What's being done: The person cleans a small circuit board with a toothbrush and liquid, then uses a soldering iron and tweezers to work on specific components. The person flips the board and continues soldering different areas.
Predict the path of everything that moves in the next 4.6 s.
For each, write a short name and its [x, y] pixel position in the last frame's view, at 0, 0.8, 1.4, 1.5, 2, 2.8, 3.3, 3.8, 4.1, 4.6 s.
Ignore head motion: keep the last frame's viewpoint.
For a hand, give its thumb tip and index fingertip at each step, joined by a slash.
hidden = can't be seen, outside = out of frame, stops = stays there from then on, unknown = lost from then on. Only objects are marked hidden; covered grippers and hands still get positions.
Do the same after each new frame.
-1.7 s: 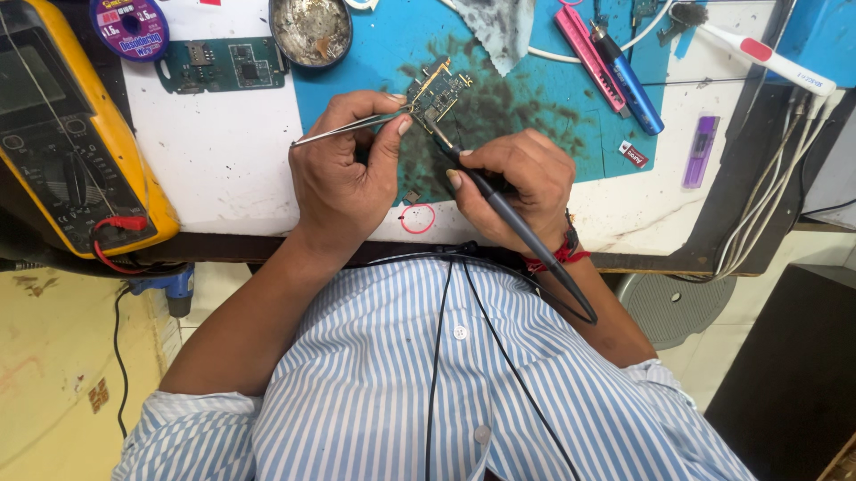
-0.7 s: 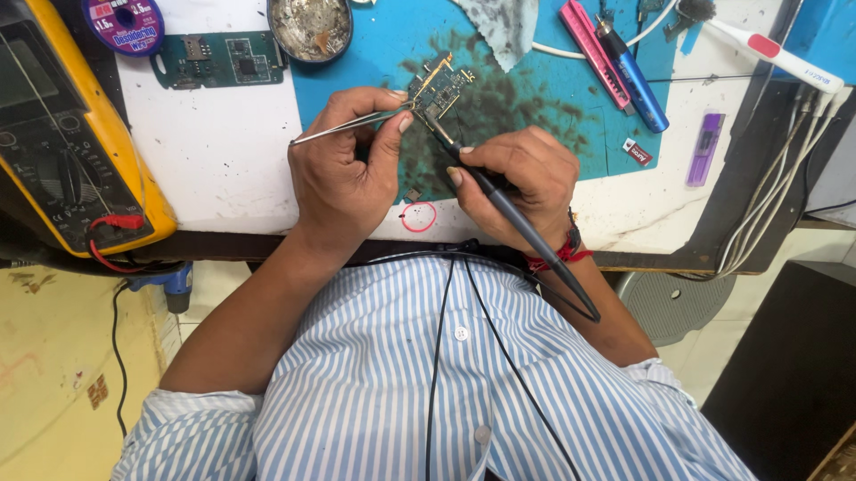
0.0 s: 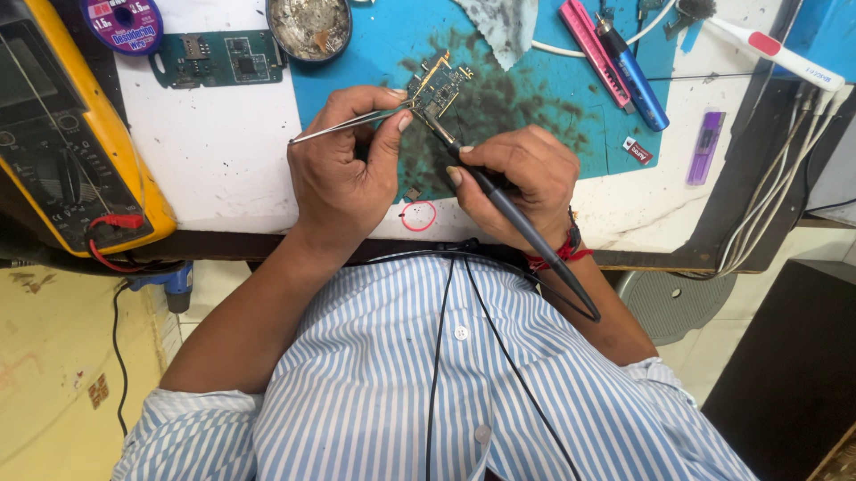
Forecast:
metal tweezers: [349, 123] [349, 123] [350, 122] [349, 122] [349, 120] [318, 111] [291, 115] [304, 113] [310, 108] [326, 95]
black soldering iron: [506, 207] [511, 201] [512, 201] [509, 204] [514, 204] [534, 170] [489, 132] [487, 141] [537, 145] [527, 182]
small gold-edged circuit board: [437, 90] [437, 90] [437, 90] [437, 90] [437, 90] [437, 90] [436, 103] stops
left hand: [404, 113]/[391, 101] [404, 113]/[391, 101] [403, 113]/[392, 102] [403, 113]/[392, 102] [402, 113]/[391, 101] [384, 105]/[368, 90] [362, 84]/[336, 66] [370, 90]/[347, 71] [374, 100]/[356, 87] [386, 91]/[376, 82]
right hand: [454, 168]/[467, 150] [463, 161]/[478, 146] [461, 163]/[476, 148] [462, 163]/[477, 148] [469, 162]/[485, 147] [508, 124]/[496, 95] [448, 119]/[449, 76] [439, 122]/[459, 74] [492, 111]/[518, 66] [477, 140]/[492, 128]

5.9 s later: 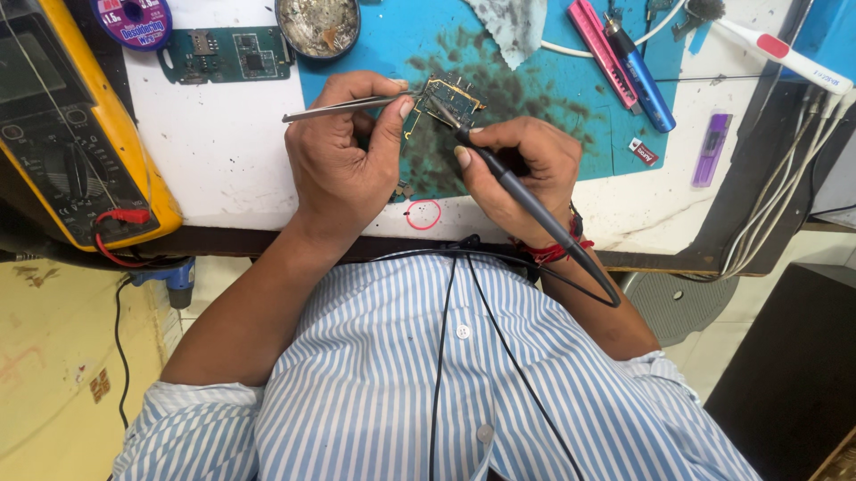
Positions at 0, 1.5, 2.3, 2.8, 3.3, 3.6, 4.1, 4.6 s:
metal tweezers: [350, 106] [351, 107] [350, 107] [350, 108] [350, 107] [350, 107] [337, 106] [304, 110]
black soldering iron: [515, 187] [516, 189] [516, 190] [515, 190] [515, 190] [515, 189] [492, 155] [494, 162]
left hand: [405, 99]/[393, 90] [406, 101]/[394, 92] [406, 101]/[394, 92] [406, 101]/[394, 92] [406, 101]/[394, 92] [406, 101]/[394, 92] [400, 99]/[386, 87] [371, 100]/[352, 92]
right hand: [465, 150]/[480, 136] [465, 152]/[479, 141] [465, 154]/[478, 142] [467, 155]/[479, 143] [465, 154]/[477, 142] [465, 153]/[477, 142] [466, 140]/[478, 85] [451, 155]/[473, 88]

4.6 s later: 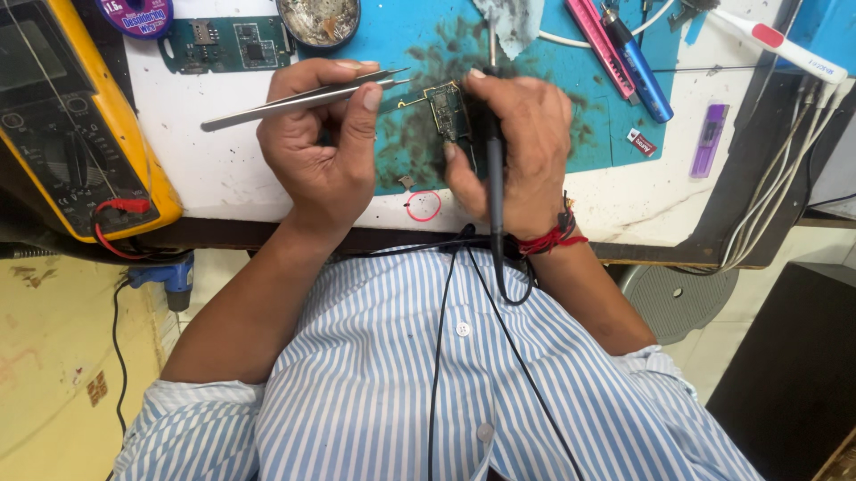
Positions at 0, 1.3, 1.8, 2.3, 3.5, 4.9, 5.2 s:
metal tweezers: [305, 100] [362, 106] [364, 110] stops
black soldering iron: [495, 154] [538, 182] stops
left hand: [372, 91]/[352, 82] [421, 105]/[409, 102] stops
right hand: [451, 147]/[474, 78] [486, 144]/[501, 131] [481, 143]/[493, 131] stops

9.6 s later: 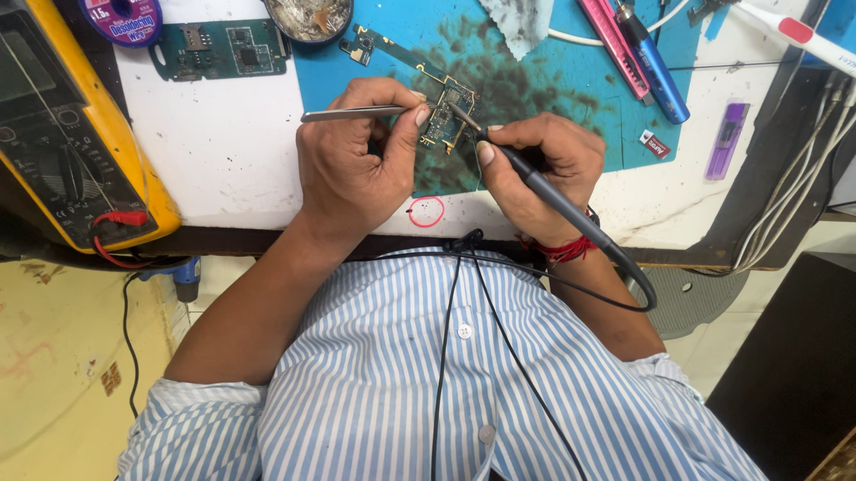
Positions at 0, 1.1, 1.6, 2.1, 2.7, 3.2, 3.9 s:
metal tweezers: [362, 114] [365, 114] [363, 113] [364, 113] [364, 101] [356, 84] [340, 105]
black soldering iron: [543, 187] [545, 185] [543, 183] [542, 182] [555, 175] [573, 223] [486, 132]
small gold-edged circuit board: [447, 111] [447, 111] [447, 111] [447, 111] [447, 111] [447, 111] [468, 98]
left hand: [422, 106]/[409, 104] [426, 108]/[414, 103] [425, 105]/[412, 102] [425, 106]/[413, 102] [424, 101]/[413, 102] [411, 94]/[400, 94] [412, 94]/[395, 79]
right hand: [489, 145]/[498, 137] [493, 142]/[504, 131] [490, 139]/[501, 129] [488, 141]/[500, 128] [502, 130]/[512, 120] [532, 159]/[541, 153] [444, 130]/[505, 44]

